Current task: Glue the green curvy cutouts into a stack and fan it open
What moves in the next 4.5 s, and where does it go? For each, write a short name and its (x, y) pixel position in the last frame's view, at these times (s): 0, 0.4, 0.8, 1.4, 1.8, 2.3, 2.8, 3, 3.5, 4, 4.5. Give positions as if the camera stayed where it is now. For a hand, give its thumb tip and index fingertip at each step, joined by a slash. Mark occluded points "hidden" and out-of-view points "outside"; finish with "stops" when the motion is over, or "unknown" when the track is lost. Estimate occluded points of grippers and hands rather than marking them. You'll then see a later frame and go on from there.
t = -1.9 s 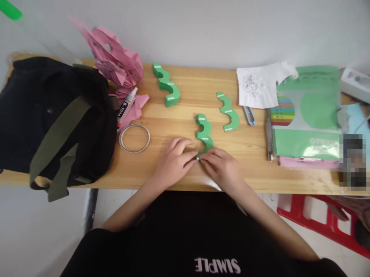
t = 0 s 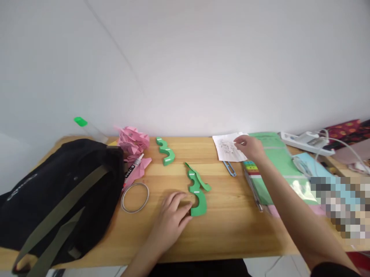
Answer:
blue thread snips: (230, 168) (230, 168) (230, 168) (230, 168) (226, 167) (237, 167) (242, 158) (244, 159) (241, 163) (236, 162) (236, 162)
left hand: (187, 215)/(192, 207) (189, 213)/(193, 201) (194, 204)/(195, 193) (205, 192)/(204, 185) (224, 175)/(218, 166) (223, 174)/(218, 166) (221, 172)/(218, 164) (208, 168)/(207, 160) (186, 194)/(188, 193) (191, 199)/(195, 195) (189, 197)/(195, 193)
right hand: (237, 145)/(234, 145) (230, 153)/(227, 153) (244, 156)/(244, 154) (240, 157)/(238, 154) (229, 173)/(228, 169) (242, 179)/(242, 176) (244, 168)/(244, 166) (245, 168)/(246, 164) (237, 171)/(239, 167) (198, 193)/(197, 194) (199, 196)/(196, 195)

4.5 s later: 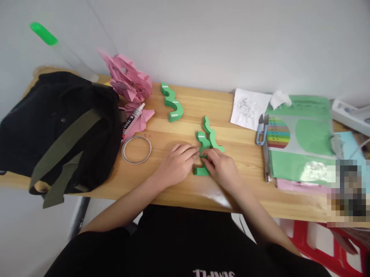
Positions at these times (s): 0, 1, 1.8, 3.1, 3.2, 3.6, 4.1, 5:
left hand: (195, 159)/(201, 156) (194, 159)/(200, 155) (193, 160)/(201, 157) (200, 160)/(201, 145) stops
right hand: (205, 159)/(201, 157) (204, 156)/(203, 158) (236, 136)/(236, 139) (203, 139)/(196, 136) (203, 139)/(196, 136) (202, 139)/(197, 137) (200, 138)/(198, 137) (199, 138)/(199, 137)

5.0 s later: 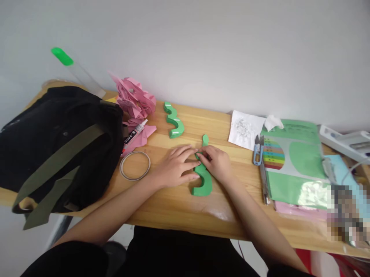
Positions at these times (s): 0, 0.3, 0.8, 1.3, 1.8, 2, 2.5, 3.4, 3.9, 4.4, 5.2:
green curvy cutout stack: (203, 175) (203, 175) (203, 175) (204, 176) (204, 178) (203, 177) (202, 177) (207, 182) (207, 182) (207, 182) (199, 174)
green curvy paper cutout: (205, 141) (205, 141) (205, 141) (205, 141) (205, 141) (205, 141) (216, 159) (202, 214) (186, 179) (221, 178) (208, 176)
left hand: (198, 178)/(199, 165) (198, 177)/(199, 164) (198, 177)/(199, 164) (199, 176)/(199, 159) (198, 172)/(200, 154) (197, 171)/(199, 154) (198, 173)/(198, 155) (213, 196)/(207, 193) (187, 165)/(183, 170) (191, 189)/(193, 185) (199, 197)/(199, 191)
right hand: (198, 155)/(198, 154) (200, 153)/(198, 153) (203, 155)/(200, 156) (200, 154)/(200, 155) (244, 136)/(242, 138) (265, 129)/(258, 126) (216, 144)/(218, 144) (228, 183)/(212, 181) (185, 208)/(184, 206) (224, 187)/(222, 184) (210, 187)/(213, 180)

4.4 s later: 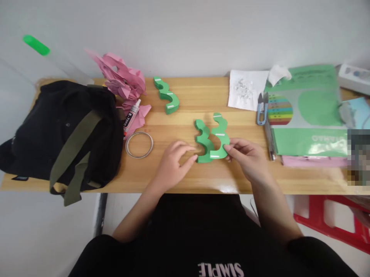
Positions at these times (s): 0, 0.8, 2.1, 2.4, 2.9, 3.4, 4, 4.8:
green curvy cutout stack: (203, 142) (198, 138) (196, 137) (196, 137) (196, 136) (197, 137) (202, 140) (204, 140)
green curvy paper cutout: (220, 137) (209, 139) (206, 140) stops
left hand: (194, 155)/(195, 152) (203, 162)/(203, 157) (200, 162)/(201, 156) (200, 162)/(201, 156) (200, 162)/(201, 156) (199, 162)/(200, 156) (197, 162)/(201, 157) (196, 157)/(200, 157)
right hand: (224, 146)/(224, 146) (212, 150)/(214, 144) (207, 142)/(210, 143) (208, 142)/(208, 145) stops

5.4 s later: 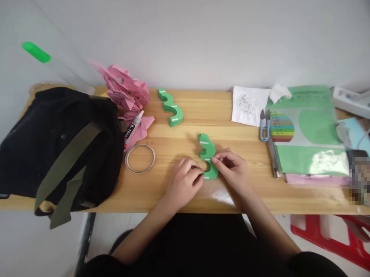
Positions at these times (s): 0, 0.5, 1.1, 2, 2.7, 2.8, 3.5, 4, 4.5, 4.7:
left hand: (201, 174)/(204, 176) (200, 173)/(205, 163) (200, 174)/(207, 157) (200, 174)/(206, 157) (200, 174)/(205, 156) (200, 174)/(206, 156) (201, 172)/(208, 147) (206, 166)/(208, 147) (206, 170)/(210, 148) (207, 171)/(212, 148)
right hand: (212, 159)/(213, 161) (213, 156)/(214, 160) (211, 155)/(212, 158) (210, 142)/(211, 147) (210, 144)/(211, 147) (211, 143)/(210, 147) (210, 144)/(210, 147) (217, 156)/(212, 148) (206, 205)/(211, 168) (222, 191)/(217, 160)

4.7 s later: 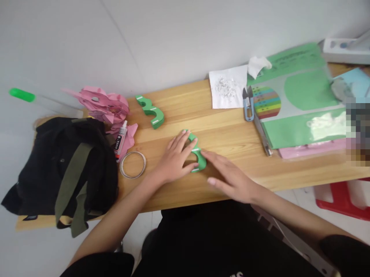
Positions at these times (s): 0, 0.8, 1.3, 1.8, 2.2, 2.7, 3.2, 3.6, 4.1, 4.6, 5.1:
green curvy cutout stack: (197, 152) (191, 149) (189, 152) (190, 152) (191, 151) stops
left hand: (197, 164)/(197, 140) (191, 166)/(180, 148) (180, 161)/(177, 146) (183, 169)/(197, 161) (185, 173)/(200, 166) (187, 171)/(202, 167) stops
right hand: (208, 180)/(200, 152) (216, 164)/(209, 149) (203, 166)/(197, 150) (202, 160)/(198, 155) stops

